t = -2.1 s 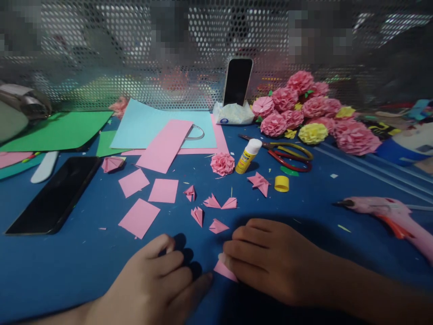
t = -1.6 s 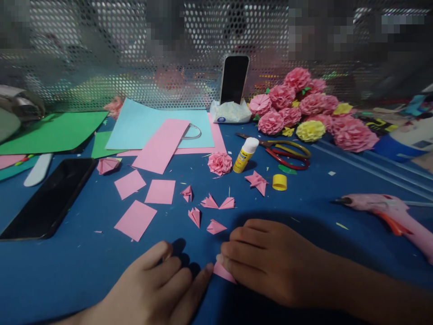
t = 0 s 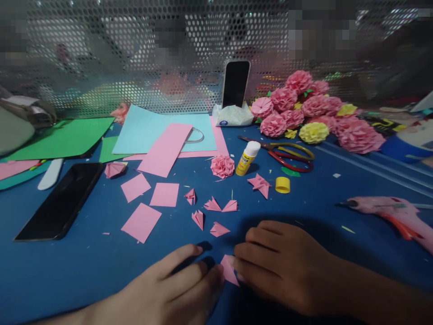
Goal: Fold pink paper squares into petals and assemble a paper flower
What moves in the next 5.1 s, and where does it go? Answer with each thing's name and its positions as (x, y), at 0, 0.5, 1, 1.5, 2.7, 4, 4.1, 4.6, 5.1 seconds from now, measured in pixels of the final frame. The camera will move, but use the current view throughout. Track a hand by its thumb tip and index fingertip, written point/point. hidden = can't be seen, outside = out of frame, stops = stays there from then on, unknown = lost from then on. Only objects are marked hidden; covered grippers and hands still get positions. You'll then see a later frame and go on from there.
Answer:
folded pink paper petal: (229, 270) (227, 270) (226, 264) (227, 261) (224, 257) stops
left hand: (209, 301)/(223, 287) (204, 303)/(224, 293) (212, 309)/(232, 295) (211, 283)/(228, 267) (207, 287)/(224, 277) (213, 291)/(225, 273) (214, 295)/(226, 274) (210, 290)/(221, 275) (213, 280)/(227, 268)
right hand: (242, 270)/(238, 268) (238, 267)/(232, 265) (235, 272)/(229, 266) (234, 269)/(235, 263) (223, 252)/(231, 256) (220, 247)/(227, 252) (222, 249)/(224, 251) (227, 249)/(229, 254) (225, 249)/(229, 253)

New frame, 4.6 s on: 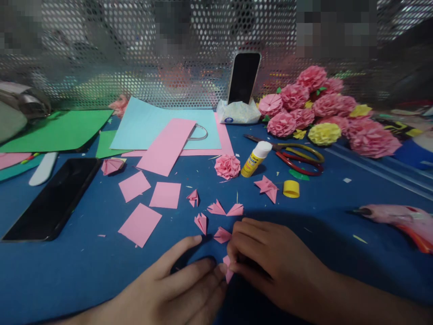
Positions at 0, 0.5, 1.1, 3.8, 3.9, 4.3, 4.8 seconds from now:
folded pink paper petal: (228, 268) (228, 265) (230, 264) (245, 259) stops
pink paper square: (140, 225) (140, 225) (140, 225) hidden hidden outside outside
left hand: (215, 308)/(226, 287) (218, 295)/(232, 280) (218, 303)/(230, 284) unknown
right hand: (231, 258)/(233, 263) (229, 257)/(233, 262) (247, 288)/(247, 287) (262, 253)/(261, 279) (261, 252)/(259, 278) (260, 242)/(229, 219) (257, 243)/(229, 233)

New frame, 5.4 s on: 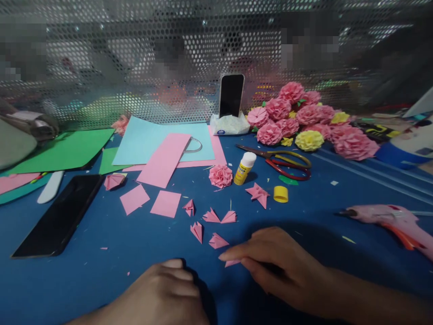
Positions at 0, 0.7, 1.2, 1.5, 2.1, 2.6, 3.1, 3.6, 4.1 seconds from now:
folded pink paper petal: (231, 260) (233, 257) (221, 257) stops
pink paper square: outside outside (220, 302) (222, 298) (223, 299) (219, 295) (219, 295) (218, 295) (212, 302)
left hand: outside outside (207, 278)/(220, 288) (212, 280)/(223, 288) (206, 304)/(217, 299) (212, 299)/(218, 297) (209, 304)/(220, 303) (213, 296)/(216, 297) (207, 296)/(191, 319)
right hand: (245, 260)/(224, 259) (240, 244)/(243, 270) (232, 298)/(234, 286) (228, 283)/(228, 278) outside/(225, 299) (233, 319)/(225, 302) (231, 306)/(227, 301) (230, 303)/(226, 300) (219, 315)/(203, 286)

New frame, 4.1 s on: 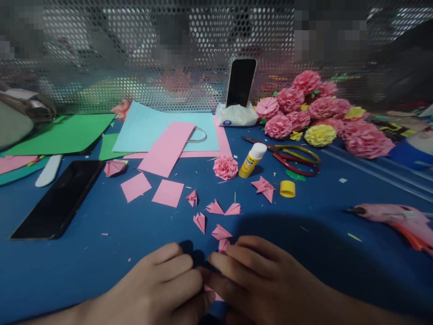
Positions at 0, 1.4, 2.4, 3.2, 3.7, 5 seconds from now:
pink paper square: (215, 292) (226, 288) (220, 270) (225, 273) (227, 283) (230, 277)
left hand: (211, 287)/(193, 307) outside/(207, 283) (210, 269)/(225, 254) (211, 261)/(222, 258) (215, 269)/(228, 277) (210, 288)/(222, 283)
right hand: (222, 306)/(206, 276) (225, 307)/(230, 273) (236, 270)/(243, 276) (235, 265)/(248, 276) (240, 266)/(230, 275) (240, 271)/(229, 276)

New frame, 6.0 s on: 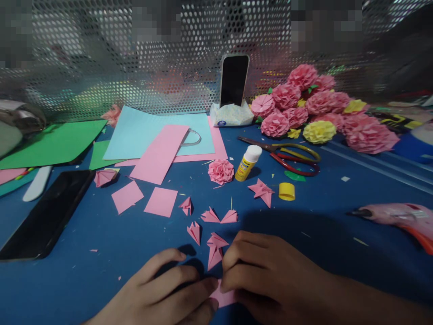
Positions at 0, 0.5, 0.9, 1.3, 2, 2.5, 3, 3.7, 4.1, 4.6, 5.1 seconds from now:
pink paper square: (224, 294) (222, 294) (220, 293) (220, 296) (220, 296) (218, 295) (219, 296) (224, 294) (222, 298) (220, 294) outside
left hand: (201, 315)/(218, 303) (204, 303)/(215, 303) (201, 307)/(215, 303) (205, 303)/(216, 303) (205, 307)/(217, 303) (205, 309)/(217, 304) (206, 304)/(213, 298) (206, 313)/(217, 301) outside/(206, 308) (218, 307)/(213, 294) (211, 298)/(214, 309)
right hand: (237, 288)/(224, 294) (236, 288)/(223, 293) (236, 290)/(224, 295) (233, 296)/(223, 297) (233, 299)/(224, 295) (231, 298)/(225, 295) (229, 295)/(223, 285) (240, 314)/(238, 293) outside/(242, 293) (223, 302)/(231, 280) outside/(225, 287)

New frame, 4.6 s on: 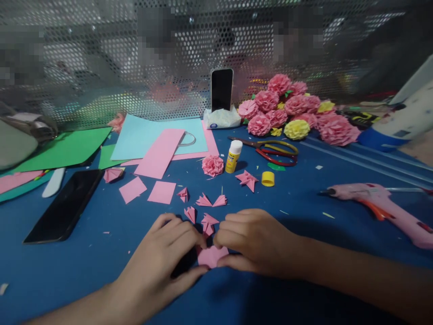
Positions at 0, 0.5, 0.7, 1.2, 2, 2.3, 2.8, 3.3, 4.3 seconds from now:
pink paper square: (212, 256) (215, 272) (212, 264) (212, 257) (219, 287) (212, 270) stops
left hand: (210, 261)/(206, 255) (203, 250)/(206, 260) (200, 252)/(205, 262) (199, 255)/(209, 260) (211, 263)/(203, 268) (195, 249)/(197, 261) (197, 270)/(208, 272) (191, 274)/(209, 276) (189, 276)/(208, 281)
right hand: (216, 265)/(222, 249) (213, 270)/(216, 251) (212, 263)/(217, 261) (223, 247)/(214, 252) (218, 271)/(217, 269) (220, 253)/(227, 259) (226, 259)/(221, 268) (227, 260)/(223, 269) (229, 258)/(224, 271)

